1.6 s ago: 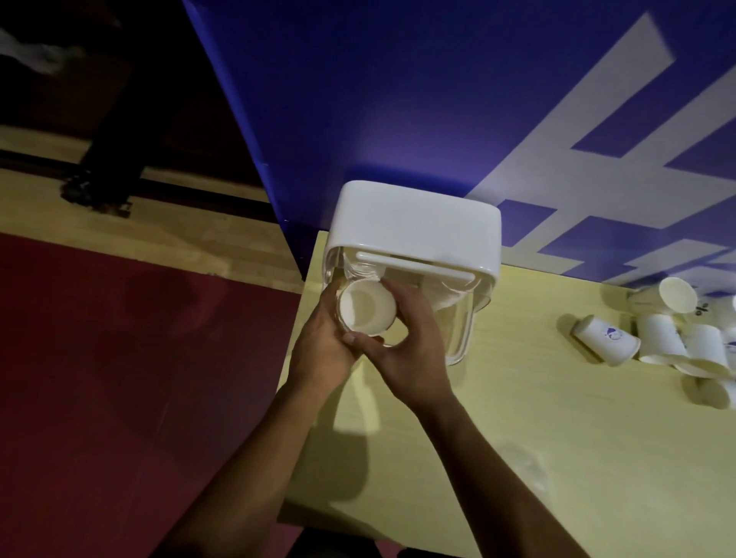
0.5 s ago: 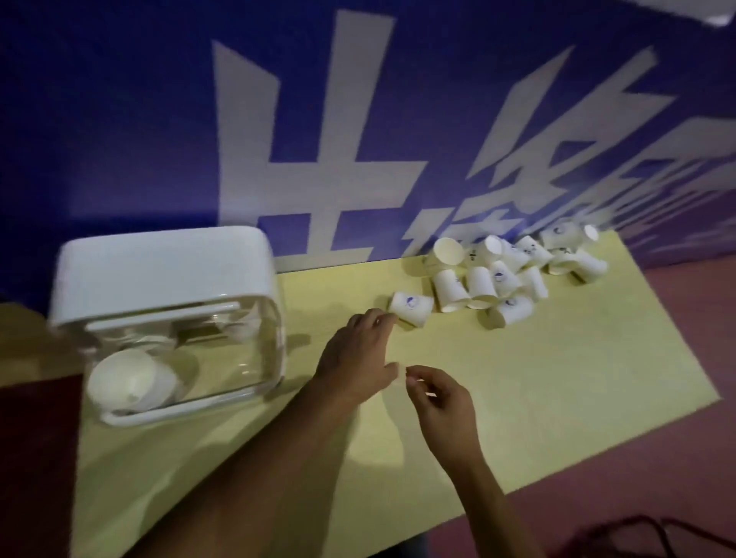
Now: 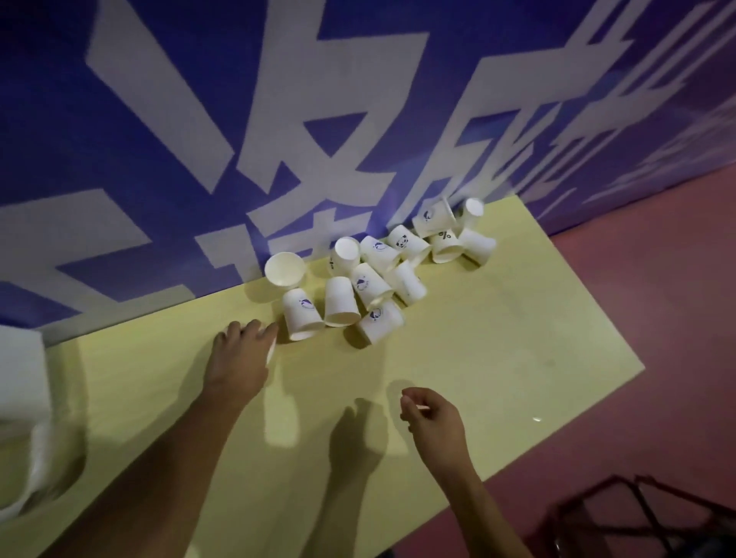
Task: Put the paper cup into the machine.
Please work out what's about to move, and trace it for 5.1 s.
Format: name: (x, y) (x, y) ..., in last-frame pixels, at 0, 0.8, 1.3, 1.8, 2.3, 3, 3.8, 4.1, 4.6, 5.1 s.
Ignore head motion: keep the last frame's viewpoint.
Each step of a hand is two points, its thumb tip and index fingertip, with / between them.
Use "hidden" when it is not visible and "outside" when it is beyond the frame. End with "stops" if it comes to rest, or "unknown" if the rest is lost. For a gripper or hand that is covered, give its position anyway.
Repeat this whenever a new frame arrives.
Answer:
white paper cup with blue logo: (269, 349) (236, 396) outside outside hidden hidden hidden hidden hidden hidden
white paper cup with blue logo: (381, 322) (374, 335) (211, 415) (9, 481) outside (3, 478) outside stops
white paper cup with blue logo: (301, 314) (301, 314) (301, 314) (301, 314) (301, 314) (301, 314) (301, 308) (302, 316) (301, 367) (28, 506)
white paper cup: (406, 283) (406, 283) (406, 283) (406, 283) (406, 283) (406, 283) (406, 283) (406, 283) (413, 282) (163, 422)
left hand: (256, 378)/(265, 336) (263, 396)/(223, 378) outside outside (1, 506)/outside outside (327, 310)/(288, 329) (319, 332)/(285, 324) (315, 372)/(280, 354) (74, 503)/(13, 470)
right hand: (404, 399)/(399, 397) (383, 307)/(386, 341) (193, 411)/(240, 384) outside/(17, 446) outside outside (392, 374)/(384, 366) (421, 307)/(431, 299) (403, 289)/(418, 276) (137, 460)/(168, 391)

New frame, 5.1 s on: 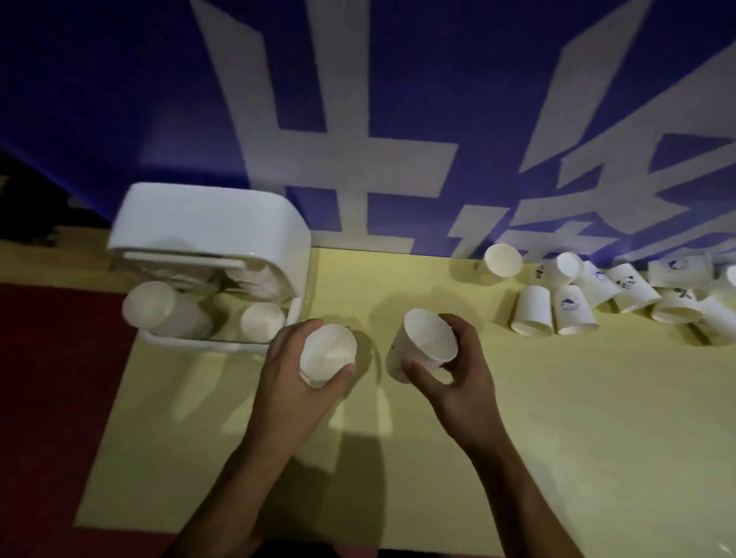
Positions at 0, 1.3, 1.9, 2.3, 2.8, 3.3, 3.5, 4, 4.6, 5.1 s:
white paper cup: (422, 344) (258, 315) (260, 323) (261, 321) (258, 320) (258, 320) (258, 320) (258, 320) (258, 320) hidden
white paper cup: (532, 312) (532, 312) (532, 312) (532, 312) (532, 312) (535, 307) (535, 329) (499, 359) (285, 356) (240, 312)
white paper cup with blue logo: (573, 309) (573, 309) (573, 309) (573, 309) (573, 309) (573, 309) (573, 309) (587, 317) (372, 352) (304, 354)
left hand: (353, 369)/(326, 325) (269, 352)/(259, 307) (261, 345)/(252, 308) (261, 346)/(243, 319) (467, 361)/(460, 324) (557, 326)/(515, 316) (551, 349)/(517, 322) (518, 361)/(480, 335) (316, 371)/(274, 328) (259, 331)/(236, 289)
right hand: (403, 363)/(434, 322) (234, 335)/(277, 293) (243, 338)/(269, 298) (248, 335)/(267, 293) (502, 401)/(499, 387) (618, 407)/(612, 400) (591, 347)/(610, 343) (586, 327)/(606, 329) (364, 359)/(400, 331) (288, 360)/(334, 334)

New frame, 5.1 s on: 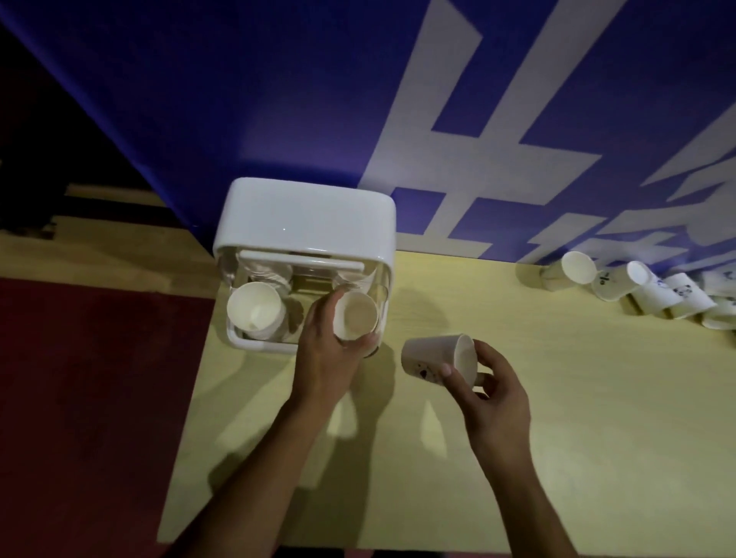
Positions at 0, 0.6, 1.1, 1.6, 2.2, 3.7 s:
white paper cup with blue logo: (439, 359) (372, 316) (354, 327) stops
white paper cup: (570, 270) (570, 270) (570, 270) (570, 270) (573, 268) (607, 352)
white paper cup with percent mark: (721, 314) (721, 314) (721, 314) (721, 314) (721, 314) (707, 350)
left hand: (375, 335)/(350, 292) (365, 340)/(350, 303) (366, 347)/(341, 309) (412, 369)/(381, 333) (599, 292)/(558, 257) (635, 372)/(599, 333)
right hand: (440, 365)/(466, 339) (346, 335)/(382, 293) (352, 338)/(360, 304) (436, 354)/(428, 346) (688, 424)/(682, 416) (683, 364)/(719, 336)

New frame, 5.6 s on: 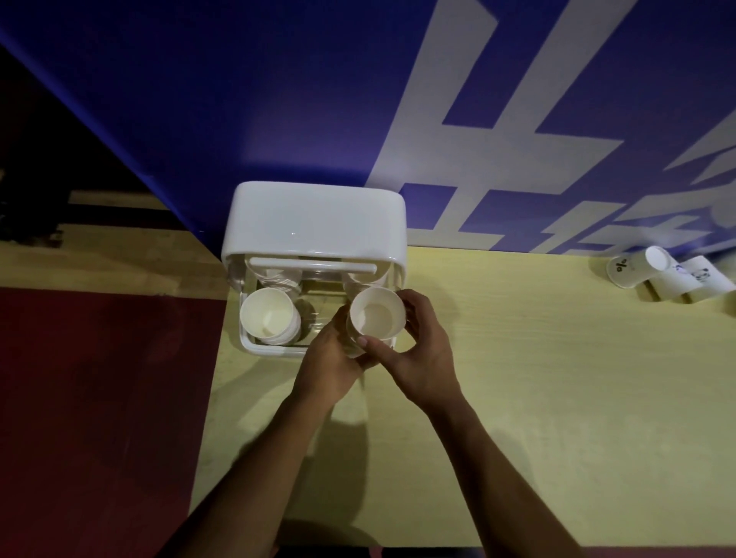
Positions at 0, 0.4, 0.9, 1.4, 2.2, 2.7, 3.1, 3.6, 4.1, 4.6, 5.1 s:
white paper cup with percent mark: (377, 314) (365, 321) (363, 324) (358, 322) (358, 322) (358, 322) (358, 322) (358, 322) hidden hidden hidden
white paper cup with blue logo: (673, 280) (673, 280) (673, 280) (673, 280) (673, 280) outside (710, 333) (577, 353) (371, 321) (364, 323) hidden
white paper cup with panda print: (707, 277) (707, 277) (707, 277) (707, 277) (707, 277) (707, 277) (726, 301) (698, 329) (478, 341) (415, 317) (360, 317)
left hand: (376, 357)/(361, 325) (379, 352)/(362, 306) (371, 347)/(346, 305) (388, 368)/(358, 335) (695, 298)/(719, 276) outside outside/(703, 312) (618, 378)/(567, 335) (402, 337)/(356, 305) (385, 334)/(349, 302) (375, 353)/(348, 300)
right hand: (361, 340)/(392, 297) (351, 339)/(374, 301) (357, 346)/(365, 296) (440, 361)/(445, 330) outside outside (726, 306)/outside (682, 343)/(712, 306) (458, 358)/(498, 317) (395, 343)/(439, 292) (348, 336)/(369, 294)

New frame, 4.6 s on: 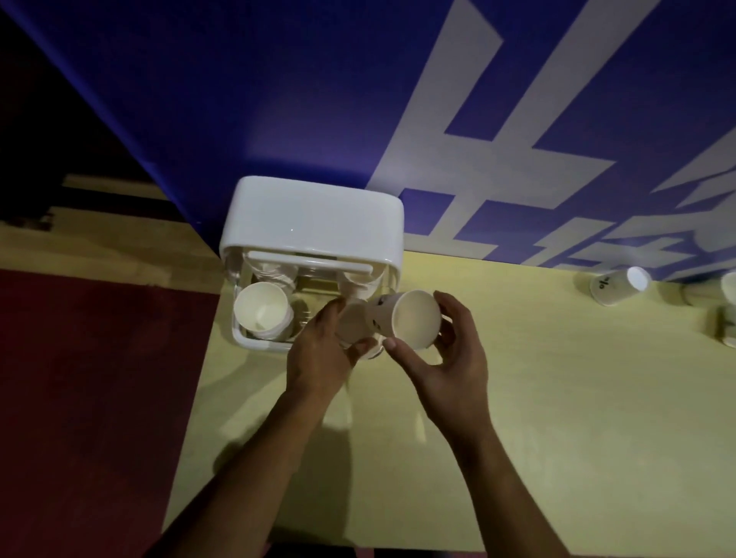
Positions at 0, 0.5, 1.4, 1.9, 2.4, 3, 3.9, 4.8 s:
white paper cup with panda print: (406, 319) (352, 317) (374, 319) hidden hidden hidden hidden hidden
white paper cup with percent mark: (620, 284) (620, 284) (620, 284) (620, 284) (633, 288) (707, 333) (368, 333) hidden
white paper cup: (729, 326) (729, 326) (729, 326) (729, 326) (729, 326) outside (461, 338) (364, 320)
left hand: (376, 335)/(341, 301) (365, 354)/(341, 299) (504, 360)/(504, 319) (629, 333)/(603, 287) (638, 313)/(613, 288) (712, 354)/(674, 323) (399, 349)/(354, 309) (366, 334)/(354, 306)
right hand: (386, 343)/(431, 297) (339, 335)/(362, 295) (550, 383)/(554, 361) (733, 436)/(731, 425) outside outside (470, 352)/(500, 318) (342, 340)/(373, 300)

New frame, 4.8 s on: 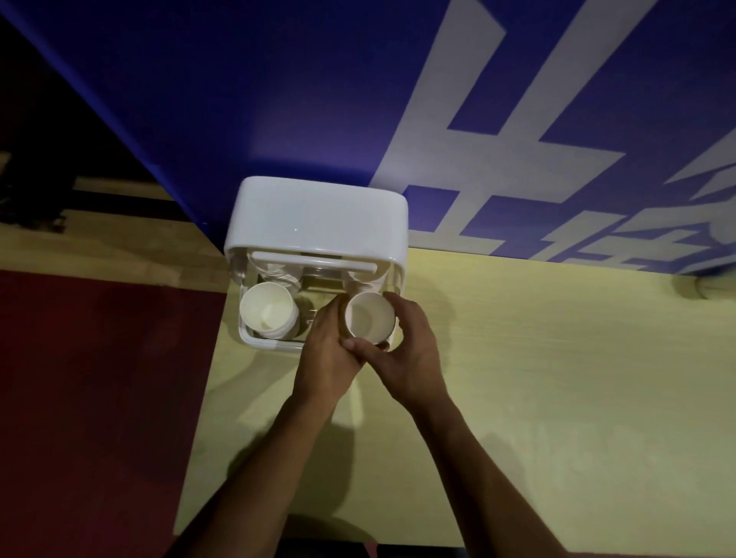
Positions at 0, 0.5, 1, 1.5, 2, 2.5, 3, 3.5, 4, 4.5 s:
white paper cup with blue logo: (718, 285) (718, 285) (718, 285) (718, 285) outside (690, 354) (465, 364) (361, 311) (347, 320) hidden
white paper cup with green print: outside outside outside outside outside outside (568, 360) (447, 347) (376, 316) (357, 320)
left hand: (371, 333)/(359, 304) (377, 353)/(336, 307) (655, 381)/(654, 341) outside/(713, 273) outside outside/(700, 339) (499, 394)/(459, 336) (381, 330)/(348, 289) (378, 343)/(352, 297) (370, 345)/(342, 298)
right hand: (347, 340)/(378, 298) (371, 330)/(384, 289) outside outside outside outside (558, 381)/(576, 349) (448, 349)/(479, 316) (353, 336)/(390, 289) (346, 332)/(366, 292)

